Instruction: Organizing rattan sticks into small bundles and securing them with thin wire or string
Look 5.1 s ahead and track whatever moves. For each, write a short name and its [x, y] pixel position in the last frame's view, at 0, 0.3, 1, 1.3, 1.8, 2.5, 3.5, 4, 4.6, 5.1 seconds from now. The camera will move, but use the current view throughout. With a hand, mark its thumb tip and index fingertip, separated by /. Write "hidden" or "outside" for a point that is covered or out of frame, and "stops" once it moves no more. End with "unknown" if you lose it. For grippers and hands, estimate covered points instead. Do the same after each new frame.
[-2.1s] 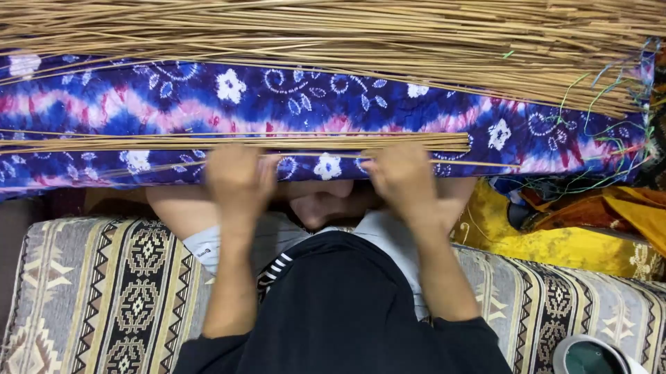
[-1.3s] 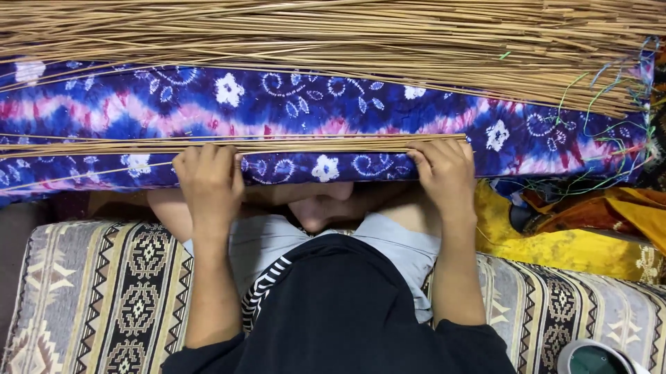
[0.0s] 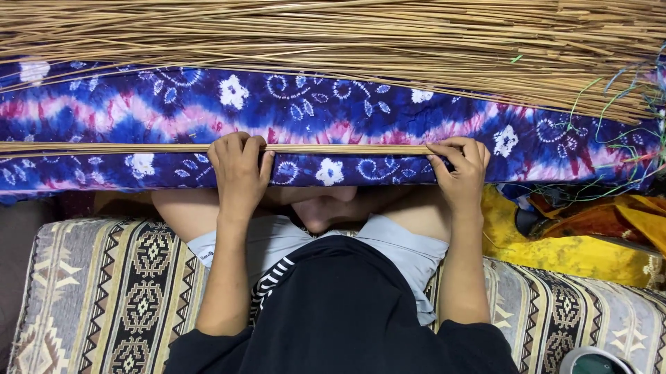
single thin rattan stick: hidden hidden hidden hidden [327, 80] [323, 97] [268, 163] [224, 174] [326, 179] [331, 200]
left hand: [272, 152]/[262, 144] [273, 151]/[263, 143] [304, 106]/[298, 78] [300, 97]/[296, 70] [297, 94]/[291, 82] [291, 92]/[285, 90] [298, 156]/[288, 162] [306, 169]/[296, 176] [300, 178]/[279, 188] [301, 198]/[276, 207]
right hand: [426, 153]/[427, 147] [430, 152]/[427, 145] [402, 112]/[399, 92] [399, 108]/[395, 88] [402, 108]/[400, 83] [408, 109]/[401, 98] [355, 151]/[365, 149] [372, 171]/[376, 172] [402, 184]/[410, 186] [339, 202]/[341, 200]

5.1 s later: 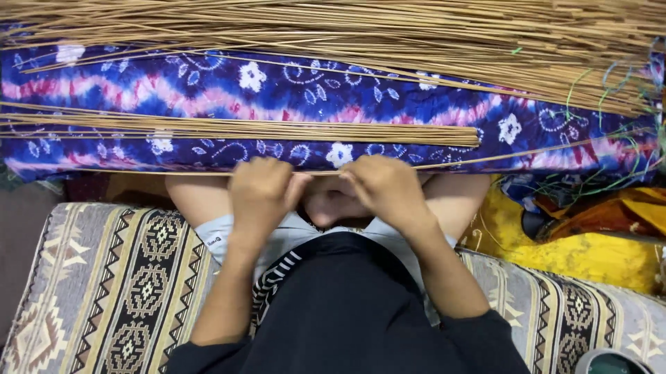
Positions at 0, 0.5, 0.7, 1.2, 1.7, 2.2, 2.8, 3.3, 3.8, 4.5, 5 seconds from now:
single thin rattan stick: [338, 175] [288, 169] [281, 138] [269, 143] [268, 78] [265, 87] [275, 140] [286, 142] [330, 142] [397, 182] [320, 141]
left hand: [310, 172]/[286, 181] [300, 165]/[293, 168] [197, 150]/[190, 156] [271, 137]/[255, 143] [290, 47]/[293, 74] [314, 53]/[305, 68] [275, 133]/[252, 136] [249, 147]/[223, 154] [242, 142]/[234, 150] [319, 165]/[301, 164] [219, 135]/[209, 149]
right hand: [345, 176]/[348, 175] [338, 166]/[337, 162] [414, 141]/[411, 136] [385, 141]/[388, 137] [335, 169]/[324, 146] [309, 181]/[307, 182] [413, 144]/[416, 144] [429, 145]/[430, 144] [437, 142]/[437, 142] [343, 174]/[343, 174] [394, 145]/[394, 145]

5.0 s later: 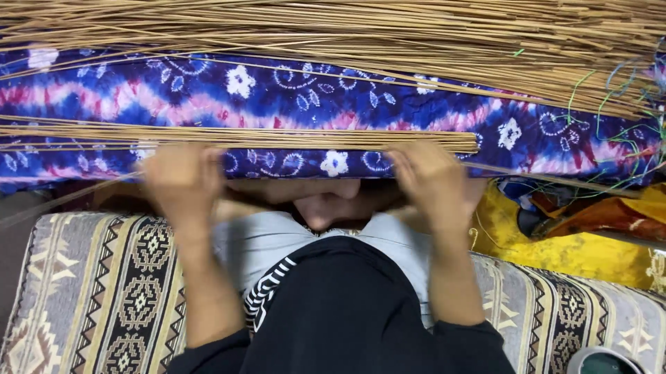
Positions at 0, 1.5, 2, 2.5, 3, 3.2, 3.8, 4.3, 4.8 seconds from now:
single thin rattan stick: [317, 149] [303, 147] [387, 182] [332, 173] [264, 172] [236, 152] hidden hidden hidden
left hand: [211, 143]/[201, 157] [241, 147]/[217, 153] [278, 157]/[258, 163] [308, 164]/[291, 171] [320, 168]/[302, 175] [269, 151]/[251, 153] [264, 135]/[252, 125] [263, 132]/[253, 124] [273, 137]/[254, 121]
right hand: [394, 154]/[394, 153] [420, 170]/[421, 167] [386, 186]/[392, 190] [359, 180]/[364, 180] [359, 165]/[360, 162] [405, 145]/[404, 142] [442, 161]/[446, 135] [445, 165]/[453, 150] [456, 153]/[462, 142]

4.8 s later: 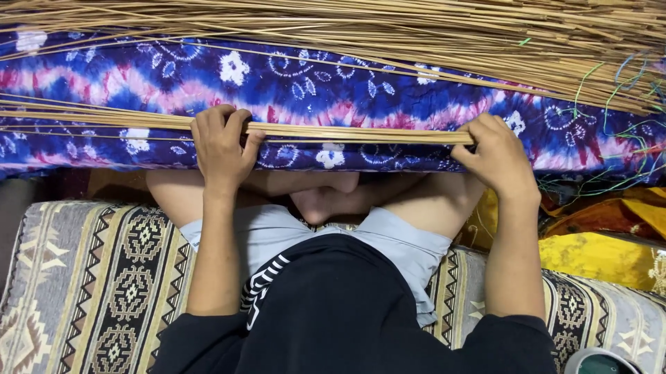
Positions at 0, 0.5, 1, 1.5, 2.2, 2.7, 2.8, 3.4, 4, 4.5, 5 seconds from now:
small bundle of rattan sticks: [235, 128] [233, 122] [245, 126] [245, 123] [239, 112] stops
left hand: [267, 132]/[248, 115] [259, 110]/[243, 121] [262, 110]/[245, 126] [292, 128]/[254, 125] [282, 115]/[240, 115] [273, 122]/[235, 112] [270, 124]/[230, 110] [269, 118]/[231, 110] [277, 118]/[240, 113] [282, 115]/[253, 103] [288, 115]/[253, 107]
right hand: [456, 148]/[462, 137] [430, 134]/[437, 105] [535, 102]/[498, 71] [505, 96]/[467, 97] [465, 100]/[440, 109] [460, 109]/[435, 96] [454, 107]/[432, 96] [413, 125]/[416, 112] [419, 126]/[428, 112] stops

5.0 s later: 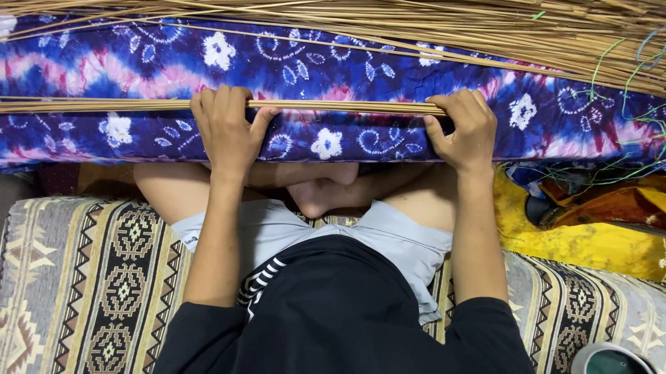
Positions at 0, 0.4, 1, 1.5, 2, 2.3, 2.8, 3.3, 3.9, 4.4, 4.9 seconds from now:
small bundle of rattan sticks: [231, 104] [229, 104] [223, 102] [221, 98] [224, 98] [223, 98] [239, 105] [234, 107] [240, 112] [236, 117] [242, 118]
left hand: [286, 108]/[251, 100] [283, 108]/[247, 100] [279, 100]/[246, 102] [276, 98]/[247, 100] [277, 98]/[248, 101] [277, 98]/[249, 99] [283, 109]/[254, 104] [284, 112]/[253, 108] [287, 117]/[259, 110] [287, 124]/[257, 116] [295, 124]/[264, 119]
right hand: [422, 114]/[428, 103] [424, 109]/[429, 100] [426, 105]/[435, 106] [435, 106]/[438, 106] [431, 103]/[438, 104] [432, 105]/[436, 103] [423, 112]/[437, 99] [425, 113]/[437, 106] [507, 95]/[466, 80] [468, 102]/[452, 114] [494, 87]/[502, 70]

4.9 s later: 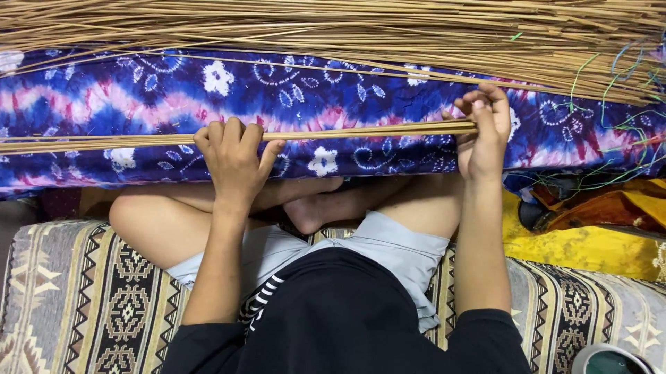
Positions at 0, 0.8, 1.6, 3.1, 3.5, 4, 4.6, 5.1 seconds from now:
small bundle of rattan sticks: [237, 137] [233, 132] [228, 131] [209, 139] stops
single thin rattan stick: hidden hidden hidden [293, 143] [231, 160] [248, 164] [249, 165] [311, 164]
left hand: [289, 140]/[259, 136] [287, 138]/[254, 135] [287, 135]/[261, 124] [337, 138]/[328, 150] [275, 149]/[269, 156] [215, 158]/[203, 174] [219, 164]/[199, 181] [247, 163]/[213, 174]
right hand: [479, 100]/[485, 84] [449, 121]/[442, 127] [431, 134]/[434, 123] [358, 136]/[365, 138] [380, 137]/[387, 141] [415, 167]/[417, 167] [420, 164]/[420, 168] [410, 170]/[424, 175]

